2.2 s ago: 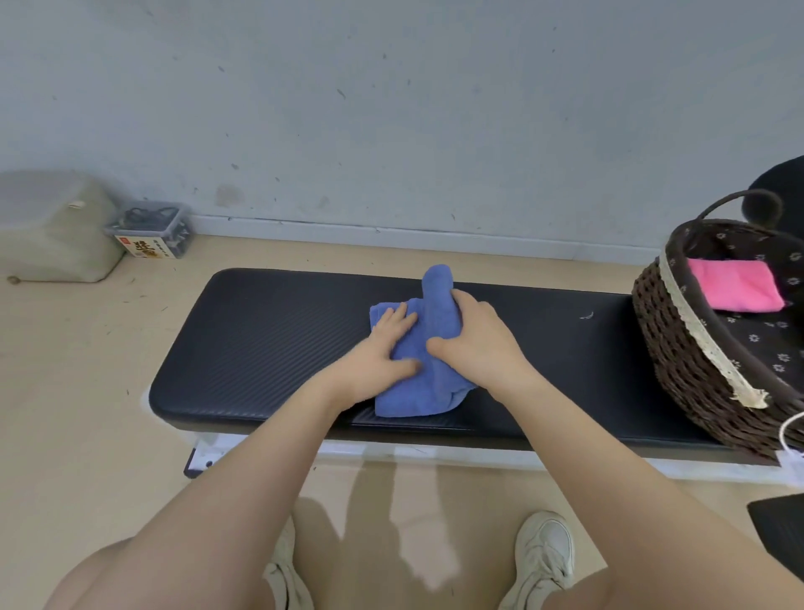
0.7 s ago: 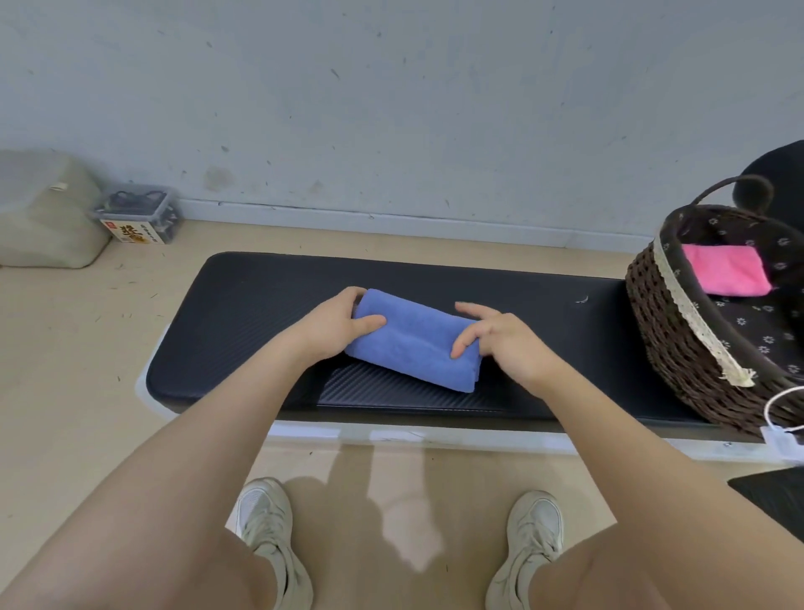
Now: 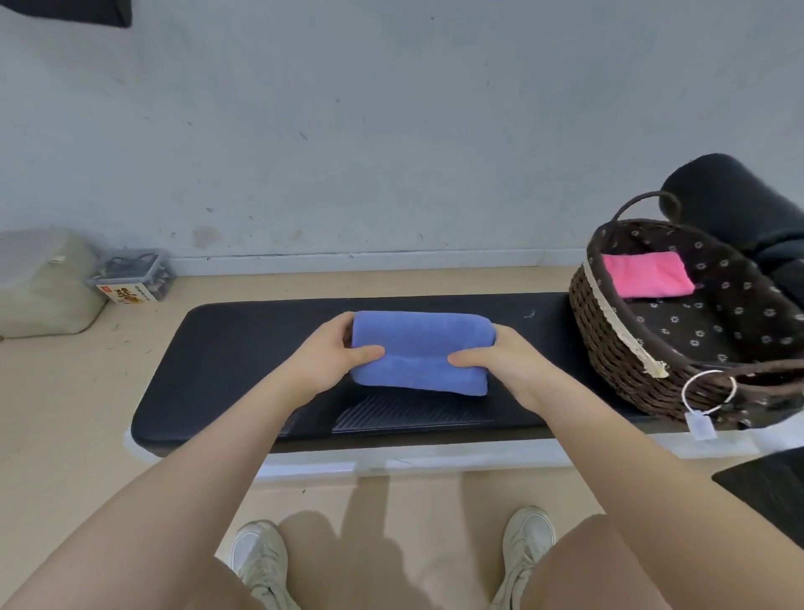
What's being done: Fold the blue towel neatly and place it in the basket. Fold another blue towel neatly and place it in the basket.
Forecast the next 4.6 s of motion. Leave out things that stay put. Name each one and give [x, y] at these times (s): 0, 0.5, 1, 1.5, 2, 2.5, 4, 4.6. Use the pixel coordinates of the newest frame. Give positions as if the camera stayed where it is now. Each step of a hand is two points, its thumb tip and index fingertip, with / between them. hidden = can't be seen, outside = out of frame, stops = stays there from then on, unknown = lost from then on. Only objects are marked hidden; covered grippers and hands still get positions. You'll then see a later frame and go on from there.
blue towel: [421, 351] [715, 242] [669, 315] [665, 312] [696, 312] [696, 312] hidden hidden
left hand: [383, 346]/[379, 321] [658, 238]/[664, 200] [612, 313]/[619, 283] [629, 304]/[625, 303] [643, 305]/[625, 292] [352, 380]/[347, 369] unknown
right hand: [447, 360]/[444, 333] [732, 237]/[719, 224] [679, 310]/[680, 303] [675, 330]/[679, 324] [697, 284]/[657, 287] [416, 362]/[400, 368] unknown

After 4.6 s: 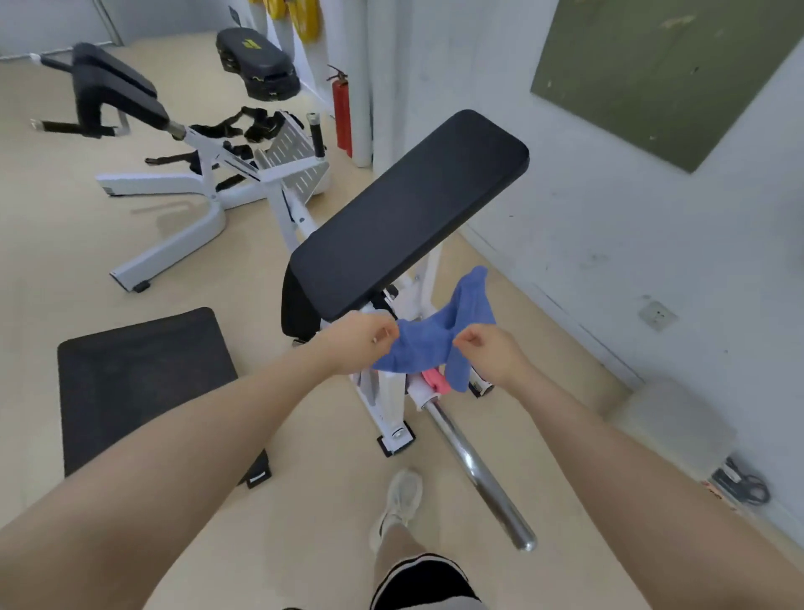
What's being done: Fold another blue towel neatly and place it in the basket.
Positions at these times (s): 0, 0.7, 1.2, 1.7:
blue towel: [440, 336] [431, 336] [425, 297] [454, 315]
left hand: [383, 336]/[386, 344] [422, 255]/[428, 259] [433, 231]/[453, 231] [485, 289]/[472, 302]
right hand: [465, 344]/[463, 357] [470, 274]/[474, 278] [455, 235]/[452, 232] [527, 263]/[524, 255]

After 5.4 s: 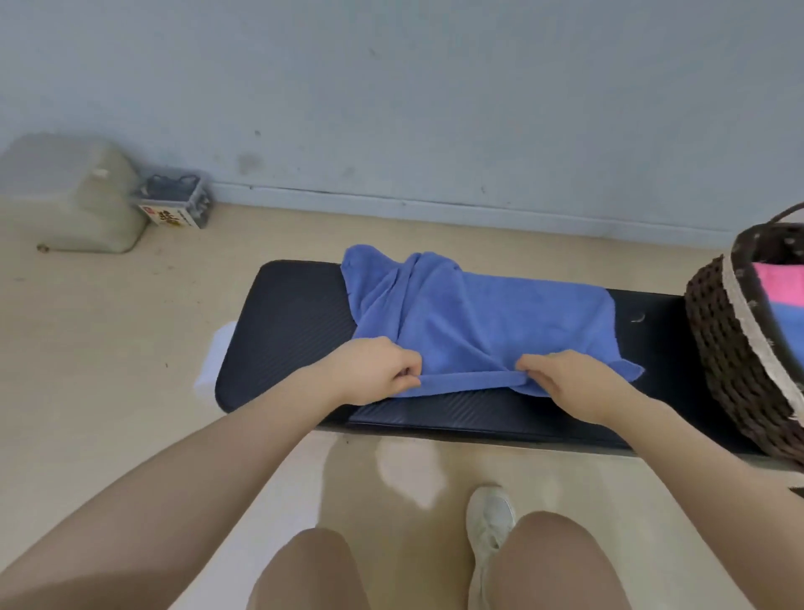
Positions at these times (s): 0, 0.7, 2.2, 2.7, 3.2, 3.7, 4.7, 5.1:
blue towel: [477, 325] [504, 392] [396, 379] [360, 364] [428, 373] [437, 365] [440, 367] [449, 380]
left hand: [419, 374]/[406, 379] [401, 385]/[396, 385] [244, 355]/[226, 349] [177, 379]/[170, 367] [381, 301]/[397, 273] [424, 291]/[405, 262] [590, 413]/[587, 367] [578, 438]/[586, 404]
right hand: [536, 373]/[533, 382] [502, 391]/[530, 413] [330, 242]/[324, 252] [267, 266]/[247, 230] [514, 278]/[498, 264] [578, 284]/[567, 282] [664, 395]/[660, 378] [666, 463]/[702, 468]

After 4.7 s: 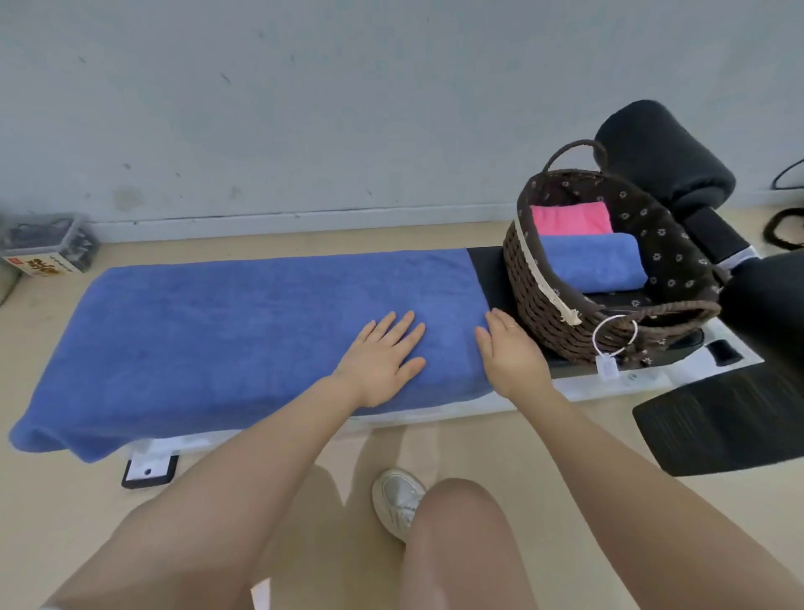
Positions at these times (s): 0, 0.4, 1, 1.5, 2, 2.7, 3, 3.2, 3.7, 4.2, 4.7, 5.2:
blue towel: [276, 340] [278, 347] [274, 355] [222, 352] [211, 329] [174, 351] [184, 352] [186, 354] [196, 334] [204, 330] [199, 332] [202, 338]
left hand: [421, 355]/[420, 317] [408, 378]/[417, 348] [390, 380]/[411, 356] [153, 378]/[181, 343] [27, 448]/[38, 430] outside/[11, 389] [109, 373]/[101, 361] [115, 371]/[108, 374] [120, 386]/[115, 382] [107, 388]/[128, 377] [91, 387]/[105, 383] [30, 381]/[41, 369]
right hand: [481, 326]/[486, 316] [500, 387]/[517, 381] [478, 368]/[488, 381] [251, 308]/[229, 297] [89, 397]/[72, 387] [107, 363]/[94, 371] [124, 365]/[114, 376] [129, 354]/[122, 362] [118, 366]/[122, 366] [99, 386]/[100, 383] [113, 418]/[86, 409] [219, 394]/[202, 347]

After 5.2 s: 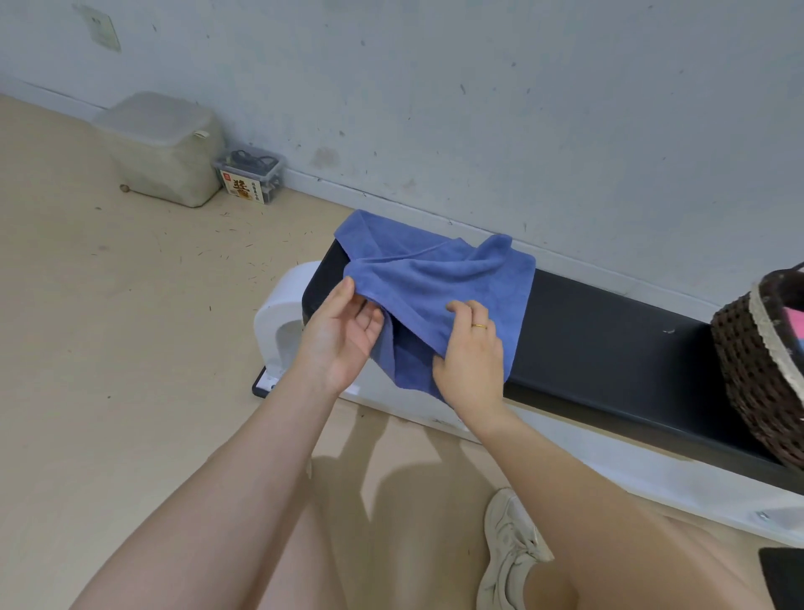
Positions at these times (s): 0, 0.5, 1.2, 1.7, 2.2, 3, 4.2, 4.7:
blue towel: [436, 296] [438, 288] [509, 301] [479, 299] [512, 298] [572, 225] [534, 352] [525, 352]
left hand: [355, 276]/[369, 270] [322, 248]/[332, 241] [477, 104]/[502, 94] [496, 145]/[523, 140] [455, 149]/[476, 136] [493, 110]/[494, 106] [409, 383]/[409, 395] [448, 284]/[450, 288]
right hand: [450, 348]/[451, 303] [559, 342]/[556, 325] outside [538, 271]/[521, 258] [653, 293]/[644, 287] [745, 165]/[758, 155] [670, 454]/[653, 463] [619, 340]/[611, 314]

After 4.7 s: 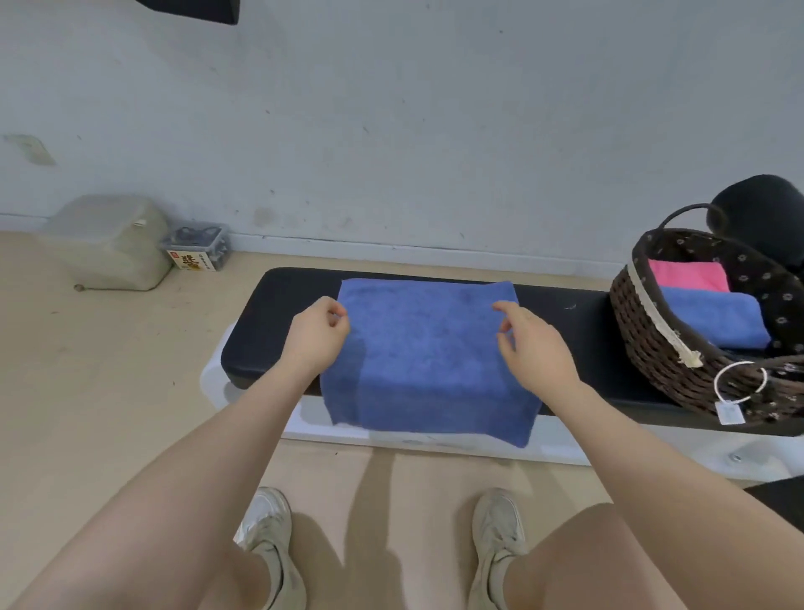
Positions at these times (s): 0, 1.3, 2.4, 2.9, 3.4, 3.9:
blue towel: [427, 358] [429, 351] [430, 349] [430, 349] [431, 343] [438, 300]
left hand: [339, 314]/[344, 317] [354, 272]/[359, 266] [421, 302]/[406, 274] [372, 286]/[357, 264] [364, 268]/[355, 268] [365, 221]/[371, 225]
right hand: [501, 329]/[494, 307] [507, 283]/[509, 289] [418, 298]/[419, 274] [495, 285]/[507, 274] [498, 276]/[490, 280] [516, 225]/[511, 225]

